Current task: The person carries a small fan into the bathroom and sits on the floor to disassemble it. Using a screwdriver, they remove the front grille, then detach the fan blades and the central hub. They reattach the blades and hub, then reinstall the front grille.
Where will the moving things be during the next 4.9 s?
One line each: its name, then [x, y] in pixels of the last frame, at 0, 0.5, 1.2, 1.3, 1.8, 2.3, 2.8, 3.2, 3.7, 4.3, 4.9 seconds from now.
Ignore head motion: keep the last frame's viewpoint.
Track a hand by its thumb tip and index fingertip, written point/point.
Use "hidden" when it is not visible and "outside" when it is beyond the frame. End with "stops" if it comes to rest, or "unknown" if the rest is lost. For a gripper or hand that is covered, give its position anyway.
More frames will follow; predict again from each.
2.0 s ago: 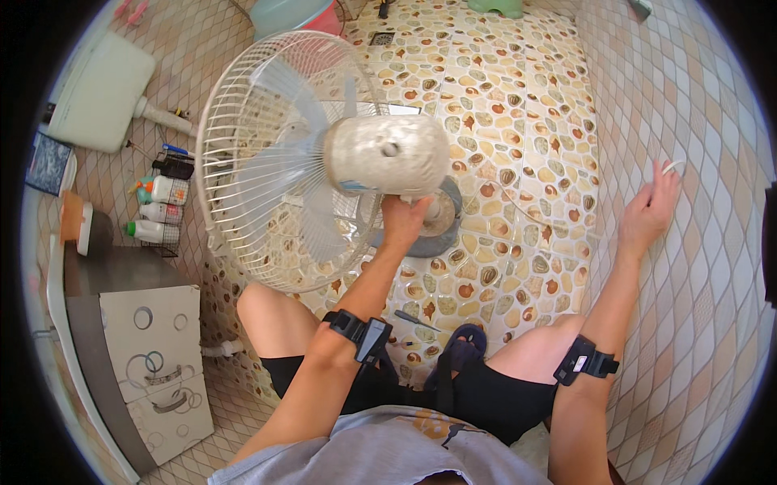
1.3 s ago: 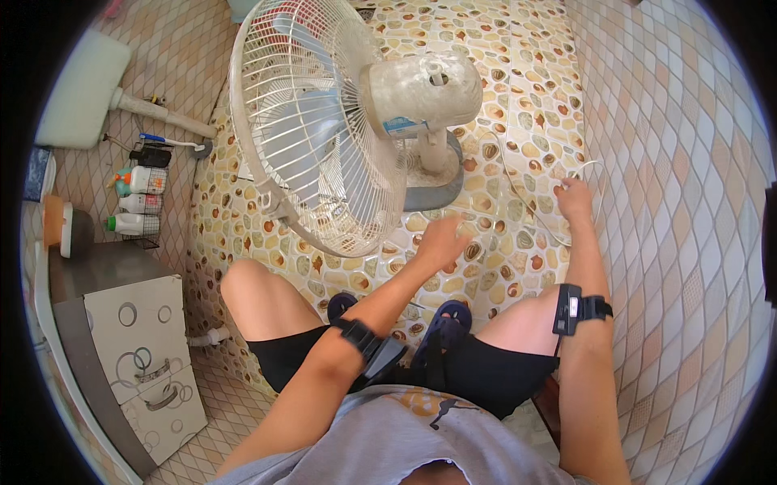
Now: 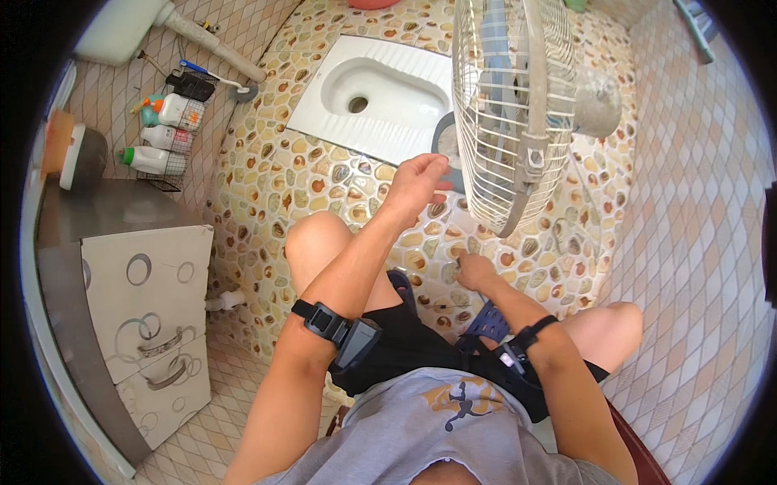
white electric fan: [534, 109] [534, 109] [530, 86] [529, 85] [530, 89] [531, 93] [528, 88] stops
round wire front grille: [476, 103] [476, 103] [475, 62] stops
gray and green screwdriver: [461, 263] [680, 153] [584, 40] [577, 37] [571, 27] [564, 32] [552, 35] [542, 12] [559, 30] [549, 24] [549, 23]
left hand: [442, 162]/[446, 165] [479, 193]/[465, 181] [532, 192]/[511, 183] [531, 192]/[510, 186] [528, 188]/[513, 193] [528, 188]/[513, 193] [525, 186]/[505, 190] [527, 175]/[507, 179] stops
right hand: [463, 271]/[465, 257] [686, 136]/[687, 91] [575, 19]/outside [570, 18]/outside outside [523, 0]/outside outside outside outside outside outside

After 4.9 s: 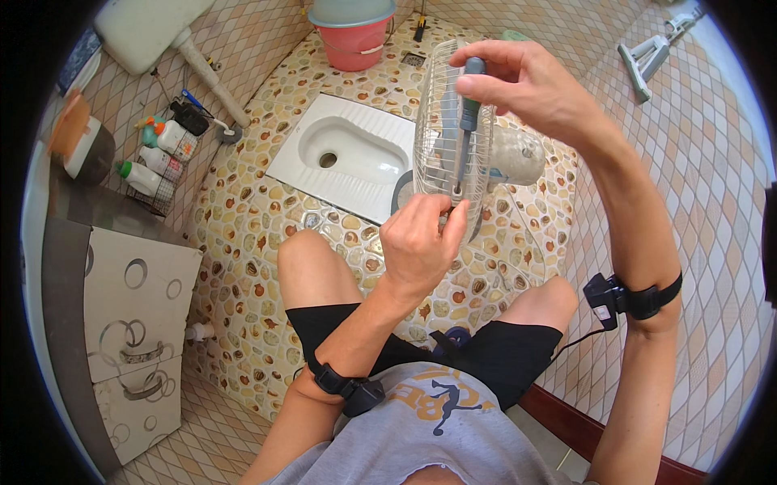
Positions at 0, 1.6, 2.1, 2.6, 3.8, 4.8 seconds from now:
gray and green screwdriver: [467, 124] [471, 126] [469, 125] [473, 127] [480, 127] [494, 138]
left hand: [461, 209]/[447, 213] [463, 208]/[449, 213] [463, 208]/[449, 212] [465, 212]/[450, 215] [466, 214]/[452, 215] [474, 219]/[459, 222]
right hand: [460, 88]/[460, 71] [455, 84]/[447, 63] [468, 94]/[458, 69] [467, 95]/[453, 68] [466, 94]/[457, 70] [477, 116]/[475, 88]

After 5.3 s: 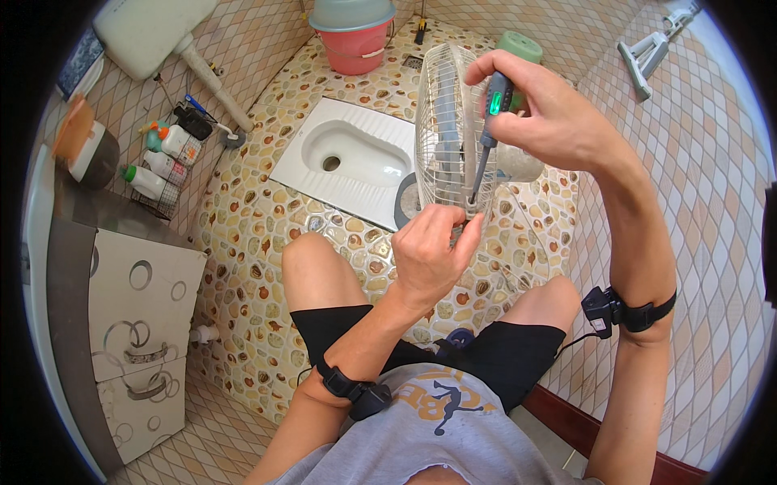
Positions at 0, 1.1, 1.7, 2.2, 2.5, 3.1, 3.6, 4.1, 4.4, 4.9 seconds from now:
round wire front grille: [432, 131] [434, 131] [436, 132] [436, 130] [436, 130] [450, 134] [444, 138] [421, 184] [377, 190] [345, 213]
gray and green screwdriver: [489, 136] [495, 140] [487, 133] [490, 121] [551, 158] [491, 227] [490, 226] [488, 225] [492, 226] [494, 229]
left hand: [476, 219]/[462, 222] [474, 221]/[460, 222] [476, 221]/[462, 223] [474, 220]/[459, 222] [463, 215]/[448, 216] [447, 210]/[438, 212] [419, 206]/[409, 196] [415, 211]/[414, 208] [354, 187]/[349, 189] [309, 186]/[297, 193]
right hand: [484, 114]/[481, 87] [485, 132]/[483, 101] [476, 114]/[474, 89] [507, 97]/[479, 57] [518, 142]/[516, 136] [468, 220]/[479, 200] [459, 225]/[468, 201] [462, 220]/[473, 198] stops

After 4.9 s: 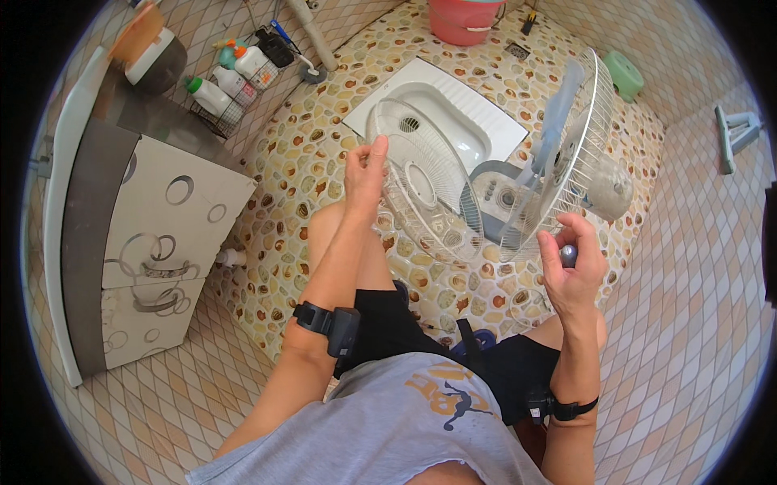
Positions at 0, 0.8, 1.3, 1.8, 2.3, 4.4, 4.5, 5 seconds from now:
white electric fan: [568, 170] [558, 161] [555, 157] [556, 160] [558, 171] stops
round wire front grille: [421, 184] [353, 163] [311, 173] stops
gray and green screwdriver: [568, 255] [577, 261] [577, 261] [578, 268] [637, 238] [427, 209] [426, 210] [280, 217]
left hand: [389, 144]/[372, 147] [300, 181]/[301, 180] [294, 220]/[297, 218] [314, 209]/[314, 214] [513, 144]/[513, 138] [417, 218]/[421, 198] [411, 221]/[415, 205] [281, 236]/[278, 221]
right hand: [541, 235]/[561, 217] [554, 240]/[571, 222] [555, 242]/[574, 224] [558, 250]/[579, 232] [625, 219]/[635, 211] [424, 226]/[425, 215] [424, 222]/[428, 220] [440, 217]/[437, 217]

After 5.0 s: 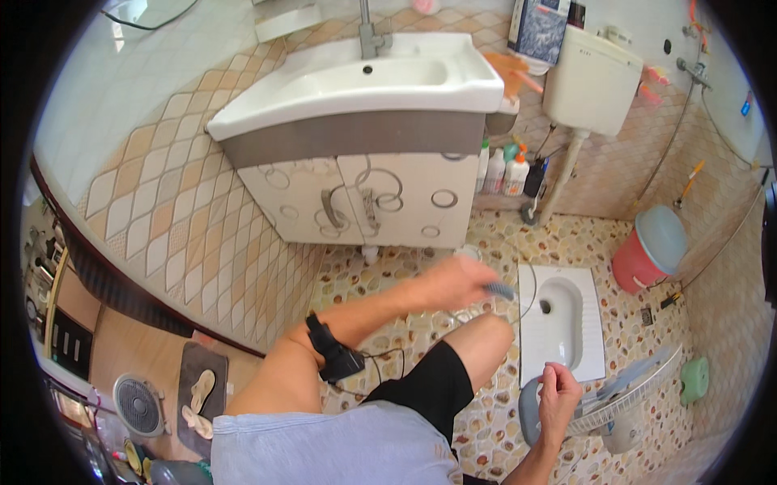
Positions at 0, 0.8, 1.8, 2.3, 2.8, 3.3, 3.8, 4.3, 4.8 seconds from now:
white electric fan: [613, 400] [613, 400] [613, 400] [613, 400] [613, 400] [613, 400] [610, 411] [611, 423] [612, 406]
gray and green screwdriver: [495, 289] [294, 342] [286, 407] hidden hidden hidden hidden hidden hidden
left hand: [486, 297]/[491, 288] [302, 346]/[301, 349] [309, 410]/[304, 410] [300, 382]/[293, 387] [409, 308]/[406, 314] [610, 374]/[607, 383] [603, 392]/[600, 402] [598, 412]/[609, 405] [597, 420]/[604, 404]
right hand: [547, 369]/[543, 368] [519, 403]/[518, 404] [507, 418]/[510, 417] [507, 438]/[509, 436] [543, 471]/[544, 474] [629, 457]/[616, 450] [642, 453]/[632, 447] [646, 479]/[643, 475] [601, 429]/[617, 422]

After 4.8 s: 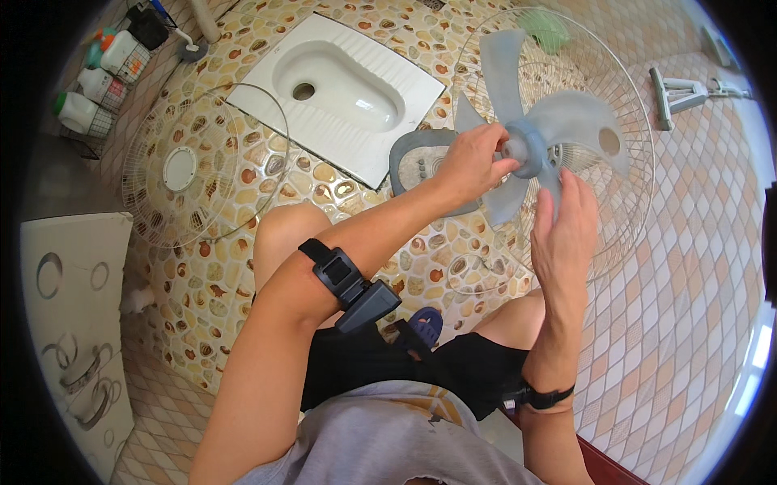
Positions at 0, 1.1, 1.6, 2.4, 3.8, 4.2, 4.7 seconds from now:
white electric fan: [534, 152] [535, 151] [542, 160] [563, 191] [552, 180] [548, 181] [555, 181]
left hand: [517, 168]/[504, 141] [522, 149]/[499, 155] [461, 96]/[447, 67] [467, 153]/[460, 139] [537, 197]/[530, 186] [517, 204]/[507, 194] [553, 201]/[552, 182]
right hand: [549, 194]/[563, 170] [540, 170]/[545, 180] [553, 183]/[557, 191] [588, 228]/[601, 216] [541, 207]/[530, 225] [544, 210]/[523, 215] [541, 204]/[518, 210]

